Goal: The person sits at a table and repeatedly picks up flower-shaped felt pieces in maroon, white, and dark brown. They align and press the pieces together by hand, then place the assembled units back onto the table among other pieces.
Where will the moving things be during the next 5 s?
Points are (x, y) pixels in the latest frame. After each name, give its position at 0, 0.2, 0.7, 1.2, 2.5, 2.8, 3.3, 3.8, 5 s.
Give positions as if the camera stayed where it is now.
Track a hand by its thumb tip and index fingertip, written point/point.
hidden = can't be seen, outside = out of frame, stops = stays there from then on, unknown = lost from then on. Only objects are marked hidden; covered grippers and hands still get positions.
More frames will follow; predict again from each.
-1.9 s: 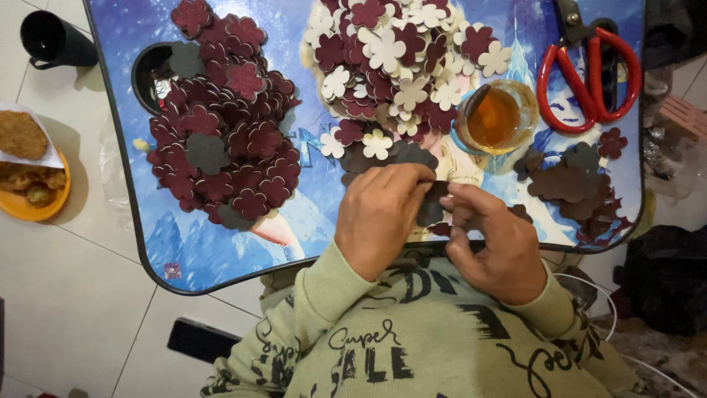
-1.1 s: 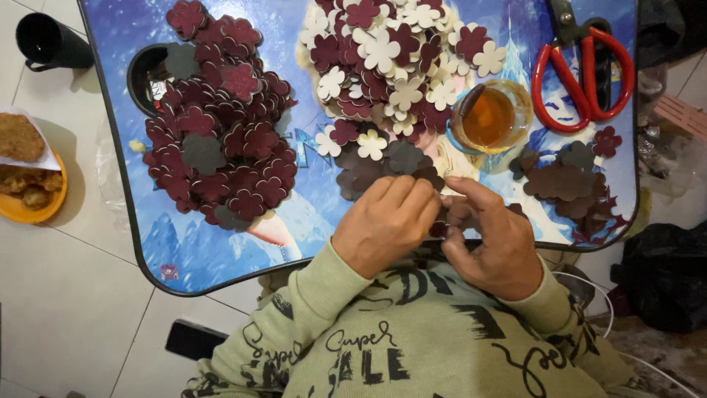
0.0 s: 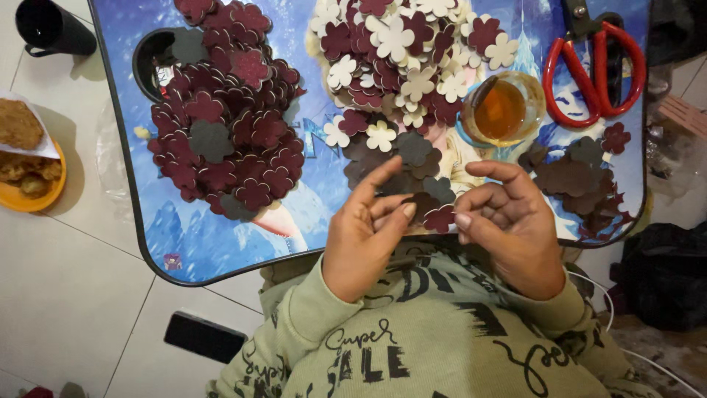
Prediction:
maroon felt flower with white back: (440, 219) (435, 219) (434, 223) (431, 222) (427, 217) (425, 218) (422, 213) (420, 209) (272, 164)
left hand: (409, 210)/(397, 160) (408, 211)/(404, 164) (412, 215)/(406, 164) (405, 211)/(404, 162) (416, 217)/(394, 162) (416, 217)/(396, 161) (425, 225)/(396, 160) (424, 221)/(406, 172) (277, 167)/(269, 157)
right hand: (465, 218)/(474, 169) (460, 217)/(466, 170) (460, 220)/(462, 170) (455, 221)/(458, 168) (459, 211)/(465, 163) (447, 217)/(456, 165) (446, 217)/(456, 164) (463, 206)/(466, 160) (459, 211)/(472, 164)

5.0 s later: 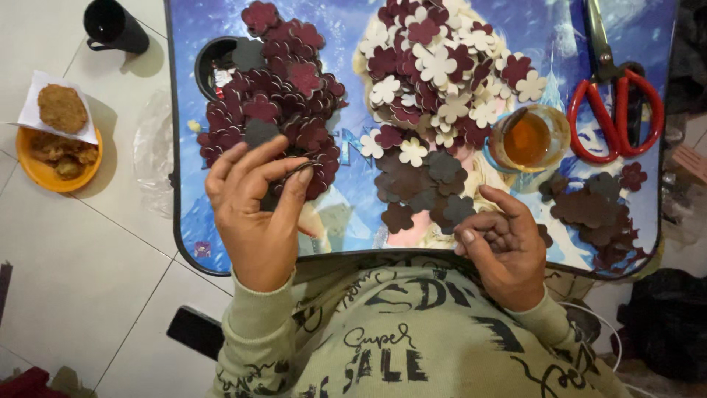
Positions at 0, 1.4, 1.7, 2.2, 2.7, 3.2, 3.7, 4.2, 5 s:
maroon felt flower with white back: (412, 151) (412, 151) (412, 151) (412, 156) (421, 172) (436, 212) (439, 214) (439, 214) (446, 257)
left hand: (305, 171)/(300, 160) (427, 175)/(420, 148) (410, 170)/(400, 153) (414, 175)/(409, 142) (412, 174)/(415, 164) (430, 223)/(433, 194) (430, 225)/(426, 171) (425, 223)/(415, 161) (429, 246)/(425, 192)
right hand: (471, 234)/(487, 189) (488, 180)/(517, 150) (480, 180)/(512, 152) (484, 197)/(520, 177) (476, 247)/(479, 223) (480, 242)/(468, 223) (467, 236)/(448, 213) (465, 233)/(447, 212) (463, 257)/(485, 228)

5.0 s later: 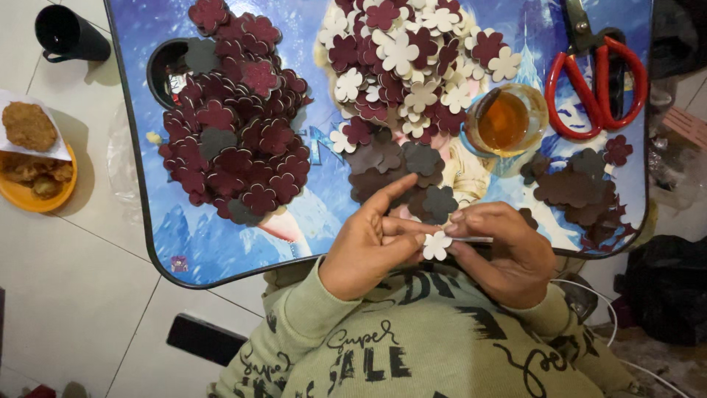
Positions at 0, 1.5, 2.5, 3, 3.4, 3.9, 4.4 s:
maroon felt flower with white back: (436, 245) (441, 231) (431, 229) stops
left hand: (418, 236)/(412, 180) (401, 208)/(402, 215) (411, 223)/(408, 200) (419, 231)/(408, 199) (417, 229)/(404, 196) (418, 223)/(406, 190) (419, 223)/(405, 188)
right hand: (453, 244)/(472, 215) (464, 226)/(467, 184) (452, 222)/(458, 179) (450, 221)/(455, 179) (454, 222)/(459, 174) (445, 228)/(454, 176) (446, 231)/(452, 176)

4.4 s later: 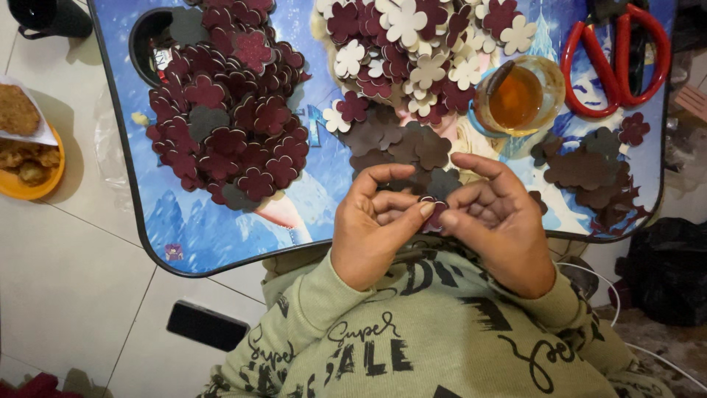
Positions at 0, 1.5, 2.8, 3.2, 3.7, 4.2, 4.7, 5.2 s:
maroon felt flower with white back: (351, 106) (351, 106) (351, 106) (351, 106) (355, 113) (395, 176) (433, 199) (435, 202)
left hand: (423, 208)/(407, 172) (425, 207)/(389, 138) (318, 158)/(286, 115) (329, 134)/(325, 106) (349, 124)/(343, 109) (375, 168)/(367, 131) (413, 189)/(399, 135) (416, 194)/(399, 135)
right hand: (450, 216)/(457, 159) (453, 206)/(465, 152) (477, 193)/(503, 131) (503, 168)/(531, 128) (470, 145)/(502, 107) (477, 161)/(512, 136) (468, 220)/(457, 203) (460, 221)/(438, 204)

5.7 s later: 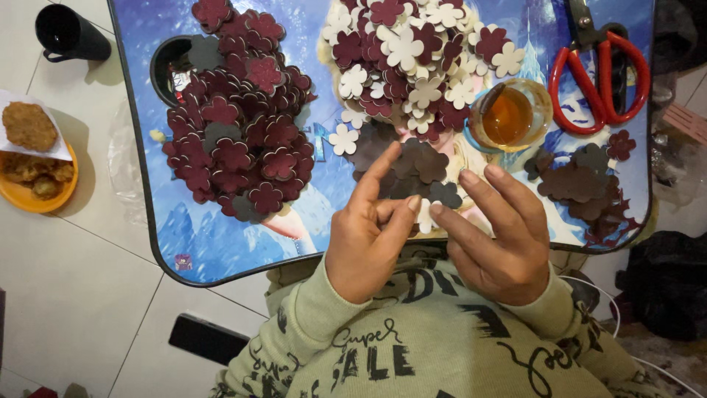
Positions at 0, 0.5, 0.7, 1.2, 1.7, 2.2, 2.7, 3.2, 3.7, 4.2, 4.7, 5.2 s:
maroon felt flower with white back: (426, 216) (432, 227) (436, 227) (462, 217) (451, 213) (450, 213) (453, 220) (432, 237) (426, 242) (425, 243) (427, 241) (424, 232)
dark brown felt flower: hidden hidden hidden hidden (432, 167) (425, 176) (430, 210) hidden hidden hidden hidden hidden
left hand: (414, 204)/(394, 145) (419, 211)/(407, 160) (422, 211)/(414, 168) (428, 177)/(423, 147) (428, 178)/(423, 156) (425, 179)/(423, 161) (411, 211)/(427, 189) (408, 234)/(406, 174) (407, 232)/(404, 172) (408, 228)/(401, 169) (419, 238)/(400, 169) (419, 236)/(394, 165)
right hand: (459, 224)/(437, 209) (455, 223)/(467, 205) (455, 227)/(472, 206) (477, 223)/(493, 198) (464, 217)/(477, 192) (463, 217)/(476, 190) (470, 225)/(477, 183) (454, 237)/(444, 177) (446, 242)/(428, 181) (442, 241)/(425, 182) (440, 239)/(424, 181) (446, 237)/(449, 170)

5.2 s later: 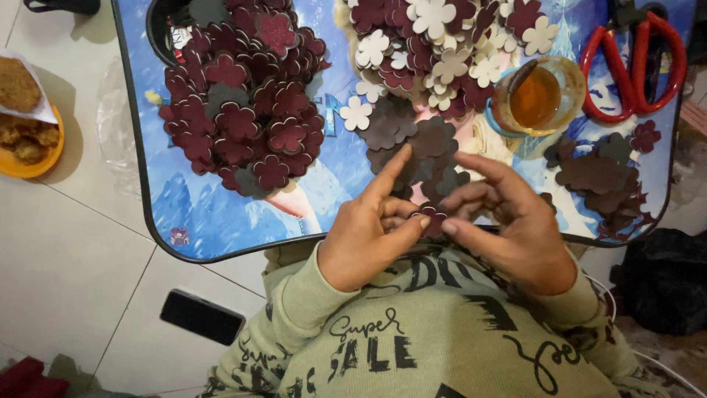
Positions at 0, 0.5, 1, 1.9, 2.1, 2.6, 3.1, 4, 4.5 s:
maroon felt flower with white back: (431, 219) (439, 209) (438, 215) (443, 215) (443, 214) (446, 214) (456, 208) (458, 203) (389, 172)
left hand: (424, 223)/(402, 148) (428, 214)/(402, 139) (428, 213)/(401, 140) (432, 213)/(406, 142) (432, 211)/(405, 141) (435, 212)/(405, 139) (451, 228)/(419, 138) (445, 214)/(409, 132) (384, 171)/(340, 108)
right hand: (452, 226)/(460, 156) (453, 219)/(460, 161) (454, 215)/(460, 160) (476, 202)/(482, 152) (477, 203)/(484, 152) (476, 207)/(483, 154) (475, 209)/(492, 149) (469, 212)/(489, 149) (479, 196)/(496, 134)

